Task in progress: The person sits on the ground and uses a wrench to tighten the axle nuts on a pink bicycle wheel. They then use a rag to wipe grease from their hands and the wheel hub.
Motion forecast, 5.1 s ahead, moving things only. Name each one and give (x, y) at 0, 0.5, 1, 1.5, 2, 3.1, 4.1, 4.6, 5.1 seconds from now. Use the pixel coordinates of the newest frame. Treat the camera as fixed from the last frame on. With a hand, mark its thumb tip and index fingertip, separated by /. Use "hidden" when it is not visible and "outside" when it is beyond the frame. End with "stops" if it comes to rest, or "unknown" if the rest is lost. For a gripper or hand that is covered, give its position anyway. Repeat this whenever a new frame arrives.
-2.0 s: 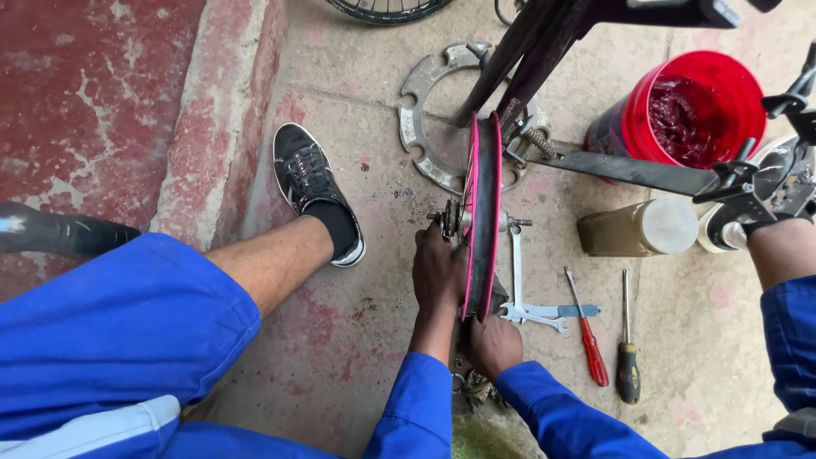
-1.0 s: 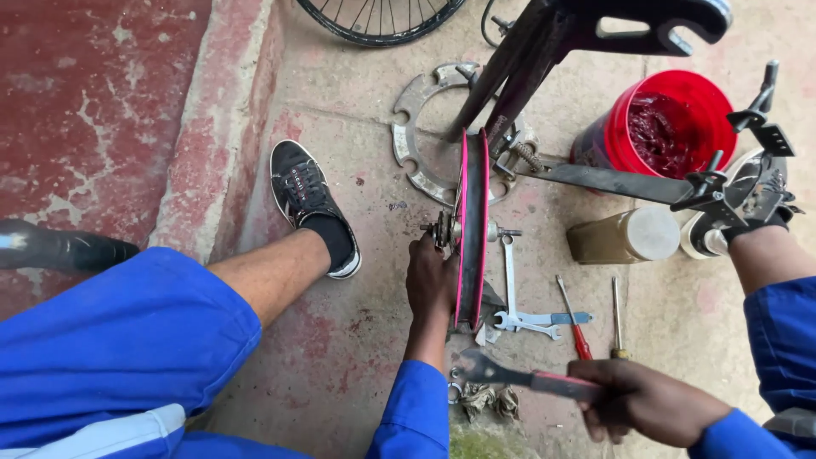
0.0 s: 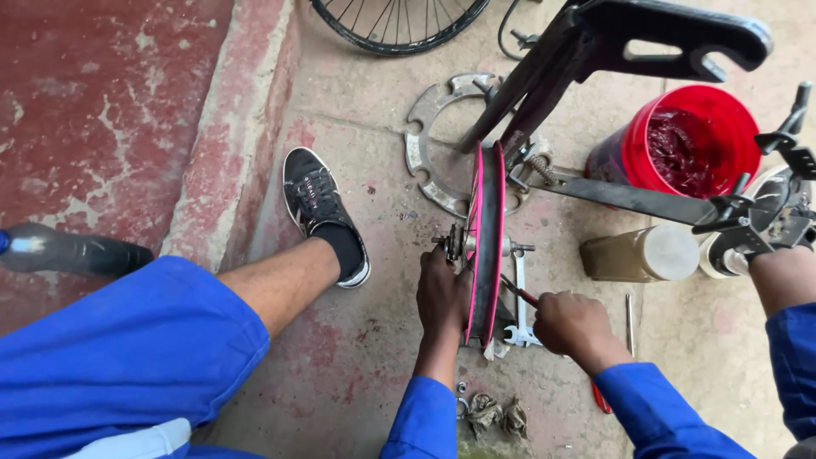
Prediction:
black wrench with red handle: (523, 295) (530, 290) (524, 290) (521, 283) (514, 282) (543, 273) (503, 352) stops
right hand: (543, 316)/(554, 320) (536, 293)/(535, 313) (532, 308)/(521, 295) (528, 273)/(507, 279) (527, 266)/(504, 273) (536, 243)/(525, 256) (532, 265)/(530, 245) (516, 260)/(514, 246) (513, 259)/(511, 251)

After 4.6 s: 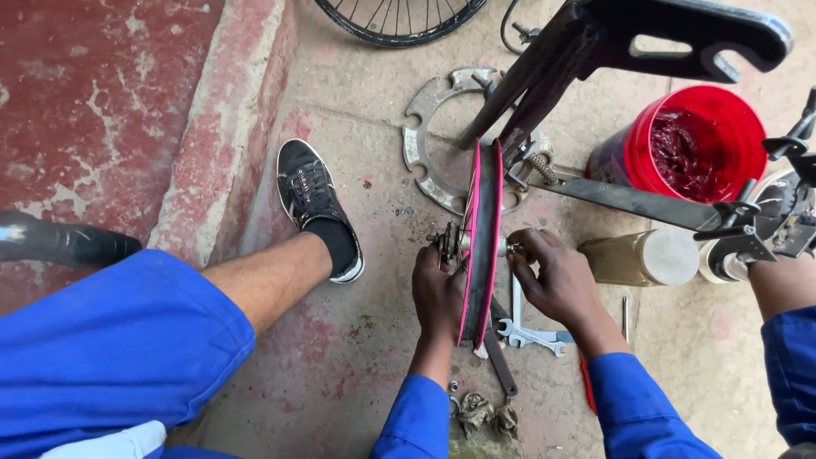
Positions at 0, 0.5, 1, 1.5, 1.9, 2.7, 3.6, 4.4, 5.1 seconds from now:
short silver open-end wrench: (532, 338) (532, 338) (532, 338) (515, 328) (527, 309) stops
right hand: (513, 256)/(510, 242) (509, 255)/(508, 247) (528, 315)/(534, 312) (519, 331)/(518, 328) (534, 271)/(534, 245) (512, 250)/(515, 238) (519, 239)/(511, 245) (509, 231)/(505, 236) (510, 244)/(506, 237)

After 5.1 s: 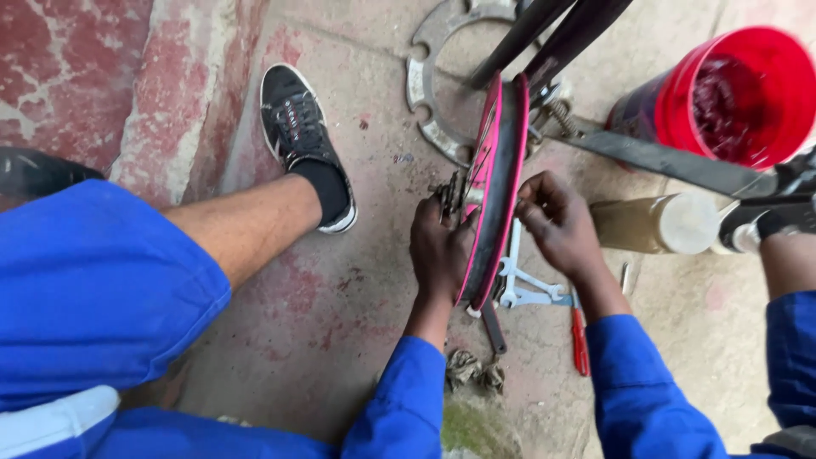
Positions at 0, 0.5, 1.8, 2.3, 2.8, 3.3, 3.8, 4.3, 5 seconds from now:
long silver combination wrench: (513, 258) (513, 258) (513, 258) (513, 258) (545, 257) (534, 245) (527, 239) (531, 233) (526, 242)
right hand: (522, 209)/(518, 201) (525, 200)/(515, 211) (537, 183)/(524, 212) (521, 278)/(522, 280) (553, 267)/(550, 260) (530, 256)/(533, 234) (525, 243)/(532, 216) (524, 242)/(527, 221) (518, 251)/(525, 224)

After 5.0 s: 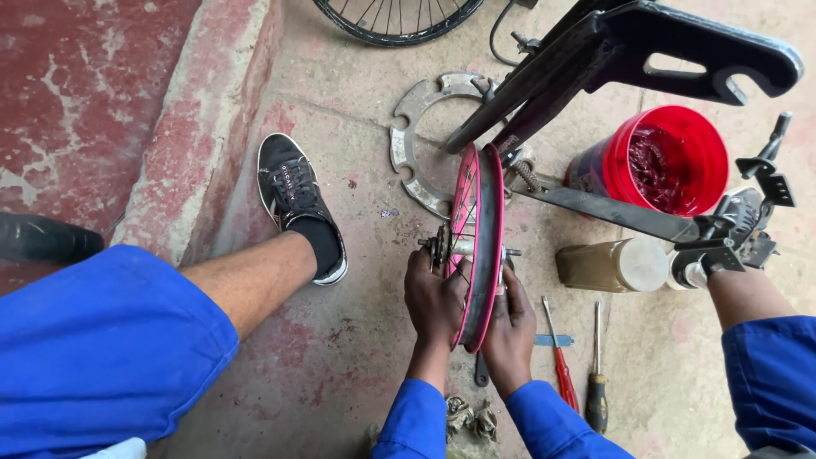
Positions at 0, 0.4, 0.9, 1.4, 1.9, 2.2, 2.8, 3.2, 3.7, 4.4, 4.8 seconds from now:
pink bicycle wheel: (476, 247) (476, 245) (478, 245) (479, 248) (478, 250) (479, 249) (480, 247) (479, 248) (478, 248) (469, 250) (451, 246)
long silver combination wrench: (502, 283) (505, 282) (559, 230) (539, 286) (528, 280) (524, 273) (516, 269) (512, 268) (516, 257) (515, 235) (500, 223)
small steel spanner: (441, 250) (440, 248) (441, 249) (443, 250) (442, 253) (442, 252) (441, 252) (439, 252) (440, 251) (436, 255) (421, 254)
left hand: (464, 263)/(453, 260) (472, 259)/(453, 265) (471, 262)/(451, 269) (466, 268)/(458, 261) (471, 262)/(451, 272) (470, 261)/(450, 270) (470, 260)/(450, 268) (470, 259)/(449, 269) (470, 259)/(449, 266) (463, 263)/(448, 268) (445, 263)/(436, 273)
right hand: (496, 291)/(500, 266) (512, 285)/(505, 264) (571, 245)/(552, 221) (548, 300)/(534, 275) (541, 291)/(522, 273) (538, 282)/(523, 270) (535, 281)/(522, 270) (530, 282)/(519, 271) (536, 260)/(525, 243) (529, 180)/(523, 186) (498, 158)/(489, 172)

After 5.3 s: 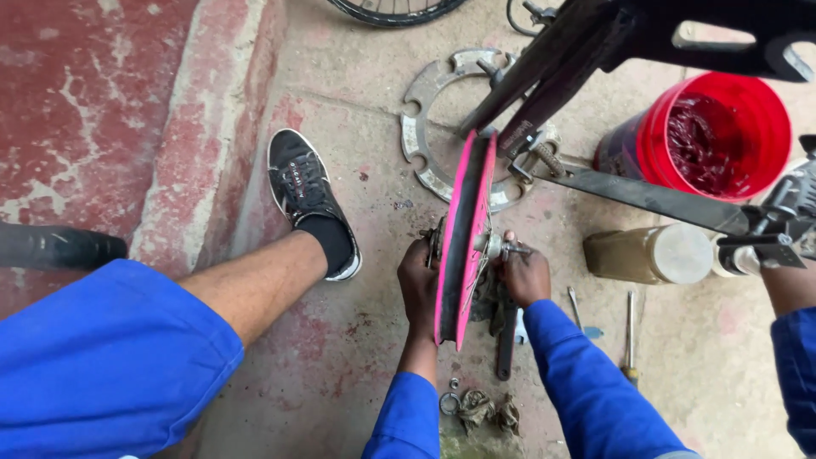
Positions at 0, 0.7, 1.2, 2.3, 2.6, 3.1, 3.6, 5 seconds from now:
pink bicycle wheel: (464, 240) (477, 235) (486, 237) (486, 241) (487, 240) (491, 240) (489, 237) (485, 238)
long silver combination wrench: (509, 247) (505, 261) (512, 271) (524, 276) (526, 279) (535, 258) (540, 258) (519, 305)
small steel spanner: (432, 247) (441, 235) (447, 239) (447, 242) (448, 241) (451, 241) (451, 240) hidden
left hand: (451, 258)/(448, 266) (465, 253)/(448, 256) (474, 258)/(453, 258) (477, 258)/(455, 263) (477, 258)/(455, 262) (478, 257)/(457, 261) (479, 255)/(459, 258) (477, 253)/(459, 253)
right hand: (506, 234)/(494, 268) (508, 257)/(487, 279) (501, 265)/(494, 306) (530, 282)/(523, 281) (524, 297)/(525, 273) (533, 259)/(533, 238) (555, 270)/(542, 241) (533, 313)/(519, 310)

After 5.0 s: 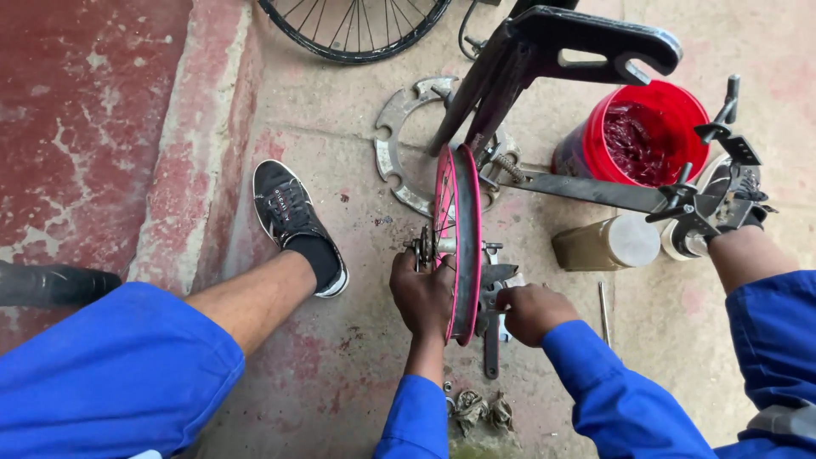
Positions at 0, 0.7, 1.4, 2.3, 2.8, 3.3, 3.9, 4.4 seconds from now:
pink bicycle wheel: (458, 244) (456, 244) (437, 250) (440, 248) (429, 245) (428, 244) (410, 246) (472, 221)
long silver combination wrench: (500, 306) hidden hidden hidden hidden hidden (489, 258) (489, 258)
small steel spanner: hidden (405, 260) (407, 220) (404, 216) (391, 217) (389, 213) (373, 212) (447, 225)
left hand: (451, 258)/(436, 260) (442, 274)/(418, 278) (451, 211)/(424, 220) (449, 209)/(425, 217) (433, 205)/(415, 212) (432, 204)/(413, 211) (413, 206)/(389, 211) (476, 240)/(467, 222)
right hand: (513, 312)/(502, 311) (490, 242)/(484, 246) (476, 248)/(473, 261) (480, 238)/(487, 270) (474, 237)/(467, 268) (470, 232)/(468, 271) (488, 261)/(490, 272) (476, 297)/(488, 295)

